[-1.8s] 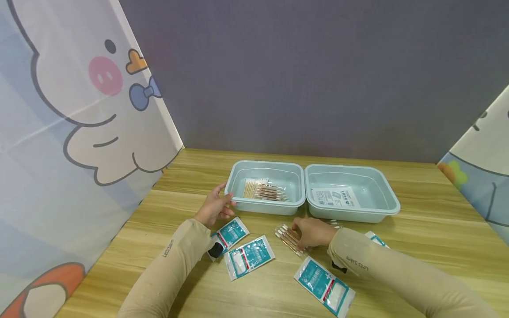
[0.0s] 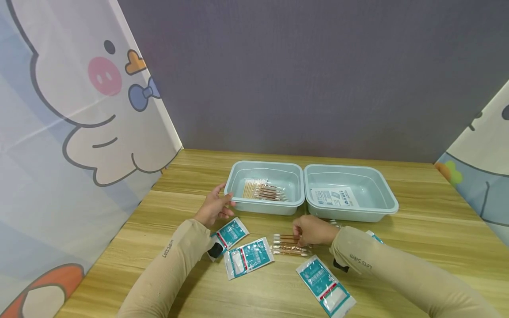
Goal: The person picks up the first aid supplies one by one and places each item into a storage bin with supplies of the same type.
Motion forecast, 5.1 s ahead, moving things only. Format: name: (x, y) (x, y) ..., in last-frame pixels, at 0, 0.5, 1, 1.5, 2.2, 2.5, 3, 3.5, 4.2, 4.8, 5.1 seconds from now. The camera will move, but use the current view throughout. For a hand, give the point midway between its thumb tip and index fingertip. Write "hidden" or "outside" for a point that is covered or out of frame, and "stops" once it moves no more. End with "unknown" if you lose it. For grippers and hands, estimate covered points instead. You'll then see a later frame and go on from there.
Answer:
clear pack of brown cotton swabs: (290, 245) (289, 243) (289, 242) (290, 238) (286, 233) (284, 226) (278, 213) (277, 197) (271, 181) (270, 174) (271, 169)
right hand: (301, 247) (298, 246) (294, 242) (294, 237) (290, 232) (289, 223) (282, 212) (282, 197) (277, 180) (275, 171) (277, 166)

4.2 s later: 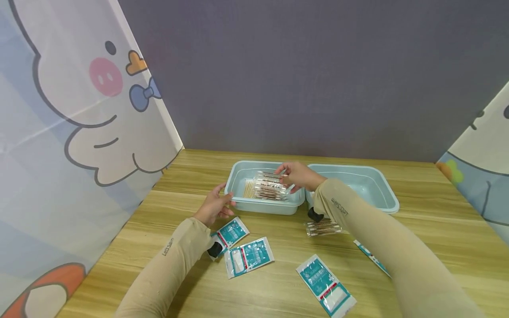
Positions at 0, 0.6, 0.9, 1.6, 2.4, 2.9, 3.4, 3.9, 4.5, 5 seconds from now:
clear pack of brown cotton swabs: (271, 181) (270, 173) (271, 168) (266, 169) (271, 175) (269, 180) (268, 181) (270, 182) (273, 189) (273, 189)
right hand: (278, 179) (275, 171) (277, 166) (270, 167) (276, 171) (275, 173) (274, 176) (280, 176) (287, 172) (288, 177)

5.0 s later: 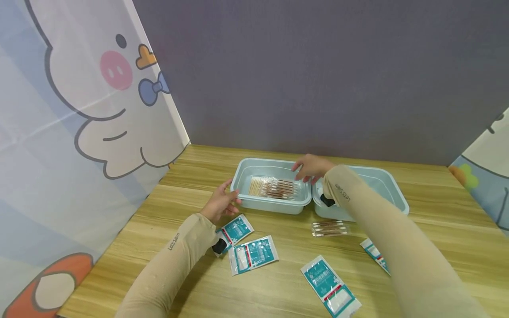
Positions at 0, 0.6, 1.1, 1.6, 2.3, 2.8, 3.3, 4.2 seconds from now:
right hand: (295, 176) (291, 196) (298, 210) (306, 219) (314, 229) (317, 232) (314, 233) (322, 240)

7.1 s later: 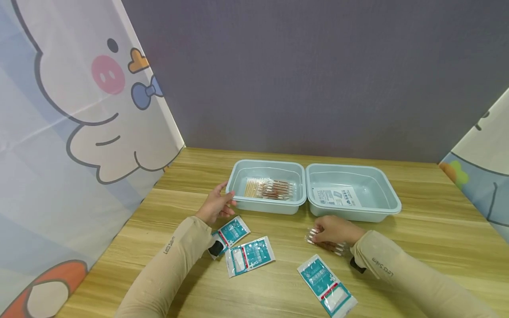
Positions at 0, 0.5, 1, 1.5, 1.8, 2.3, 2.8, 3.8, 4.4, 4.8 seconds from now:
clear pack of brown cotton swabs: (326, 241) (326, 239) (325, 237) (323, 235) (321, 232) (319, 229) (317, 226) (313, 209) (310, 199) (304, 195)
right hand: (318, 243) (316, 240) (315, 238) (312, 237) (309, 235) (307, 231) (305, 228) (301, 209) (297, 202) (291, 195)

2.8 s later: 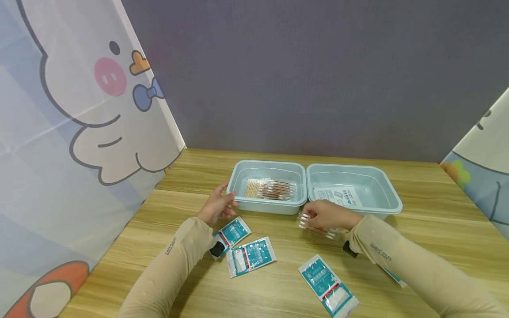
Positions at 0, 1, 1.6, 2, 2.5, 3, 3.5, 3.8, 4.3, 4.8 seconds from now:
clear pack of brown cotton swabs: (317, 226) (313, 209) (311, 199) (305, 196) (297, 193) (283, 189) (278, 187) (277, 185) (274, 184) (270, 183)
right hand: (306, 228) (302, 209) (297, 202) (291, 195) (286, 192) (278, 188) (271, 181) (267, 179) (266, 181) (261, 180)

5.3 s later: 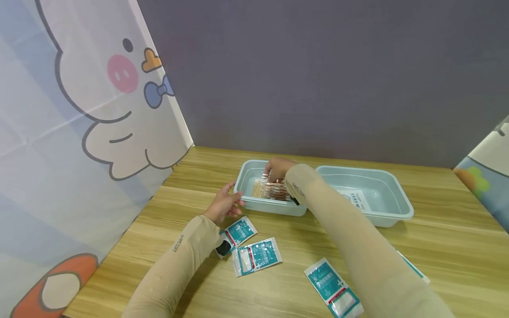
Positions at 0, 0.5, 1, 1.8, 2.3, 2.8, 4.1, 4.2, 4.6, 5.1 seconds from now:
left hand: (238, 189) (238, 189) (237, 188) (237, 190) (237, 190) (237, 190) (235, 190) (232, 193) (226, 199) (225, 210)
right hand: (267, 182) (268, 183) (274, 192) (276, 186) (310, 187) (345, 191) (424, 212) (424, 210) (415, 215) (412, 213)

